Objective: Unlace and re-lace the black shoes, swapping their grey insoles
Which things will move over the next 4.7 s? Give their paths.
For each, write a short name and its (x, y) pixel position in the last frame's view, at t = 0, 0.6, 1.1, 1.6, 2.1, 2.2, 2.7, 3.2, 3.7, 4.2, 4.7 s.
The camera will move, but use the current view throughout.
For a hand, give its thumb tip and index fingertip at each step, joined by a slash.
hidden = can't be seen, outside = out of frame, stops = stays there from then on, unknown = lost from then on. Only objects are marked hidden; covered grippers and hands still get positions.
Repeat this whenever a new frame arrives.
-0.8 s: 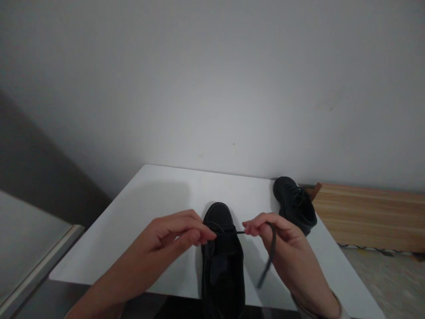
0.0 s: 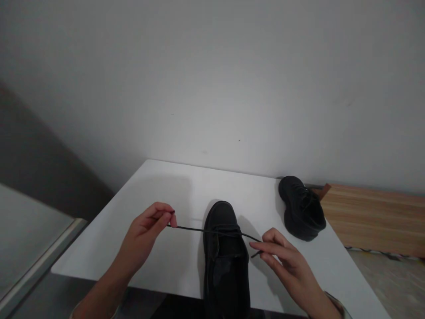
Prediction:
black leather shoe: (226, 257) (226, 257) (226, 257) (226, 260) (230, 263) (230, 262) (237, 268) (237, 268) (233, 266) (229, 265) (229, 262)
black shoelace: (224, 231) (228, 231) (227, 231) (229, 233) (232, 234) (234, 234) (246, 246) (232, 238) (233, 238) (230, 237) (232, 242)
left hand: (172, 212)/(172, 212) (208, 243)/(212, 248) (210, 238)/(214, 242) (216, 246)/(221, 237) (217, 246)/(222, 245) (217, 245)/(222, 245) (210, 227)/(219, 229) (218, 257)/(212, 265) (223, 281)/(215, 304) (218, 281)/(209, 298) outside
right hand: (260, 251)/(249, 246) (259, 248)/(263, 250) (252, 247)/(252, 247) (247, 244)/(245, 243) (246, 253)/(237, 234) (243, 252)/(233, 239) (291, 243)/(290, 248) (251, 258)/(251, 264) (252, 274)/(263, 307) (254, 276)/(255, 298) (249, 293)/(244, 312)

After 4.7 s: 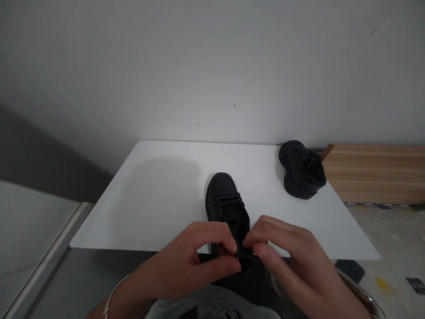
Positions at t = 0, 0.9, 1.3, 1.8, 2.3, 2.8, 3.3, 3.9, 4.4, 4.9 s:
black leather shoe: (228, 218) (228, 218) (228, 218) (228, 218) (228, 218) (228, 218) (233, 226) (229, 231) stops
black shoelace: (230, 203) (228, 202) (229, 204) (230, 204) (231, 203) (232, 203) (233, 203) (240, 215) (234, 212) (226, 203)
left hand: (243, 265)/(236, 271) (186, 198)/(190, 194) (207, 216)/(213, 216) (215, 216)/(220, 215) (214, 217)/(219, 217) (221, 222)/(230, 216) (222, 218)/(228, 223) (229, 207)/(236, 212) (227, 212)/(233, 216) (234, 218)/(237, 225)
right hand: (248, 243)/(244, 258) (284, 198)/(277, 198) (260, 213)/(256, 211) (258, 213)/(255, 212) (259, 211)/(256, 213) (254, 213)/(244, 209) (246, 219)/(236, 217) (230, 214)/(226, 216) (245, 206)/(239, 198) (232, 220)/(212, 212)

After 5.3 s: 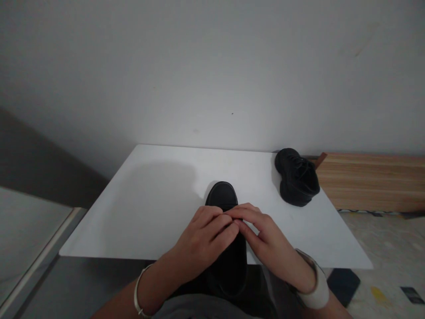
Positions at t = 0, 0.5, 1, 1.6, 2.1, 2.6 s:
black shoelace: (226, 210) (228, 217) (234, 224) (233, 215) (230, 211) (226, 215)
left hand: (233, 233)/(239, 230) (228, 226)/(226, 230) (225, 225)/(224, 230) (237, 230)/(242, 238) (225, 227)/(234, 239) (224, 222)/(230, 229)
right hand: (235, 219)/(223, 216) (236, 222)/(233, 219) (251, 226)/(248, 230) (241, 236)/(231, 235) (236, 222)/(223, 222) (236, 222)/(231, 225)

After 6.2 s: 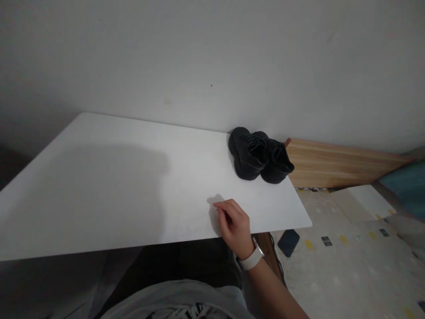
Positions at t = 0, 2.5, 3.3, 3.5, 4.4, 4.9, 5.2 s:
black leather shoe: (248, 153) (234, 154) (201, 194) (191, 206) stops
black shoelace: (250, 142) (250, 142) (250, 142) (250, 142) (196, 195) stops
right hand: (220, 211)/(211, 207) (232, 175)/(238, 178) unknown

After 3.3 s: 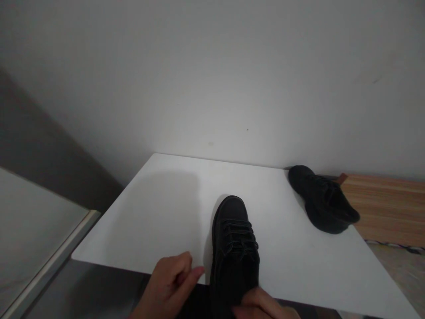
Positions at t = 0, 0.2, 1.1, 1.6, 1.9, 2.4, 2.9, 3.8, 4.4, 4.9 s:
black leather shoe: (247, 237) (238, 249) (238, 249) (238, 249) (238, 249) (238, 249) (238, 249) (250, 247) (248, 248) (247, 240)
black shoelace: (239, 237) (239, 237) (243, 239) (241, 238) (242, 238) (244, 240) (242, 240) (262, 234) (258, 240) (254, 228)
left hand: (197, 261)/(180, 283) (233, 262)/(236, 262) (227, 274)/(223, 291) (223, 244)/(228, 249) (222, 237)/(227, 243) (233, 238)/(217, 251) (225, 245)/(221, 255) (234, 265)/(236, 264) (237, 277)/(238, 267) (225, 243)/(229, 252)

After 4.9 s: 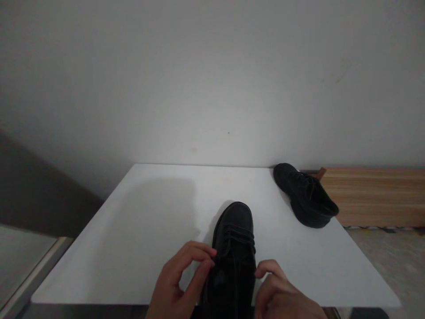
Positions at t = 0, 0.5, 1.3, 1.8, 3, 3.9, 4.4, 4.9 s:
black shoelace: (238, 239) (237, 239) (232, 237) (232, 239) (227, 241) (230, 236) (229, 233) (227, 230)
left hand: (209, 260)/(214, 269) (219, 241)/(224, 245) (208, 237)/(202, 236) (206, 248)/(201, 253) (185, 266)/(191, 266) (213, 233)/(218, 234) (211, 232)/(214, 234) (191, 223)/(189, 223)
right hand: outside (254, 247)/(252, 252) (254, 238)/(253, 233) (256, 230)/(254, 224) (332, 278)/(305, 290) (243, 232)/(242, 236) (247, 227)/(245, 231) (260, 224)/(260, 220)

